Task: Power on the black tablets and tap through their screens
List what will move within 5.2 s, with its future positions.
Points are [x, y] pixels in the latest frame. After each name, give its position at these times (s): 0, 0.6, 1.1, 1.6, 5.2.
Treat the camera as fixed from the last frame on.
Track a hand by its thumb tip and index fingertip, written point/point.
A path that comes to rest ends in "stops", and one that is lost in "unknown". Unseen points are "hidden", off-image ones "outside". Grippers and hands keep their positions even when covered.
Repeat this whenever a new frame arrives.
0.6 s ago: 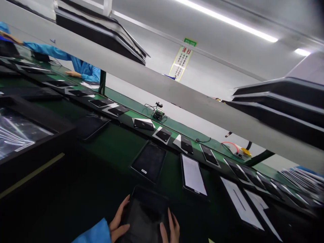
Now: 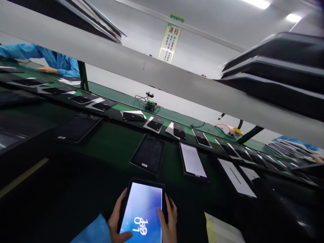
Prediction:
black tablet: [143, 213] [144, 214] [142, 215] [138, 219] [125, 224]
black tablet: [149, 154] [149, 154] [149, 154] [149, 154] [179, 165]
left hand: [131, 226]/[124, 190] [121, 222]/[124, 187] [125, 220]/[123, 188] [122, 198]/[122, 188] [108, 242]/[114, 212]
right hand: [162, 204]/[165, 195] [162, 207]/[165, 195] [162, 206]/[166, 197] [153, 191]/[155, 182] [192, 173]/[195, 182]

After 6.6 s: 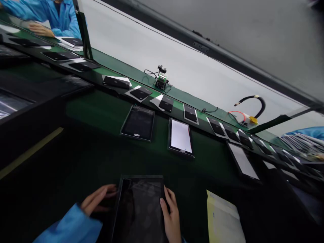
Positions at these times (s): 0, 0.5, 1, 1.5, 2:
black tablet: [140, 211] [148, 200] [147, 200] stops
left hand: [108, 186]/[115, 184] [132, 187]/[132, 161] [133, 193]/[135, 164] [145, 204]/[133, 163] [133, 189]/[132, 162]
right hand: [163, 197]/[163, 186] [172, 182]/[172, 175] [171, 183]/[174, 173] [170, 183]/[173, 173] [164, 171]/[165, 161]

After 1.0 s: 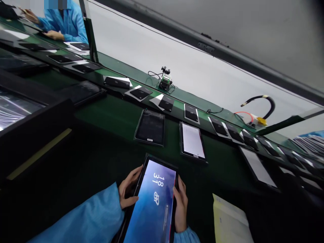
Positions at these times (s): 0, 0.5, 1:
left hand: [138, 194]/[140, 165] [150, 206]/[138, 164] [138, 191]/[136, 164]
right hand: [176, 185]/[178, 175] [174, 185]/[178, 175] [168, 173]/[170, 163]

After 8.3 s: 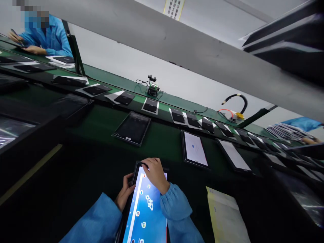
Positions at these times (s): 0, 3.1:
black tablet: [147, 206] [163, 217]
left hand: [135, 182]/[133, 174] [133, 180]/[125, 175]
right hand: [144, 164]/[140, 164] [171, 194]/[167, 194]

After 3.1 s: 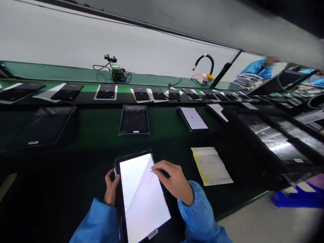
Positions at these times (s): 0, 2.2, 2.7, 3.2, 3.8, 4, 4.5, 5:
black tablet: [143, 196] hidden [147, 126] [138, 120] stops
black tablet: [135, 119] [177, 153] [161, 163] [143, 175] [144, 175] [146, 176] [144, 180] [140, 182]
right hand: [155, 170]/[152, 172] [189, 158]/[190, 148] unknown

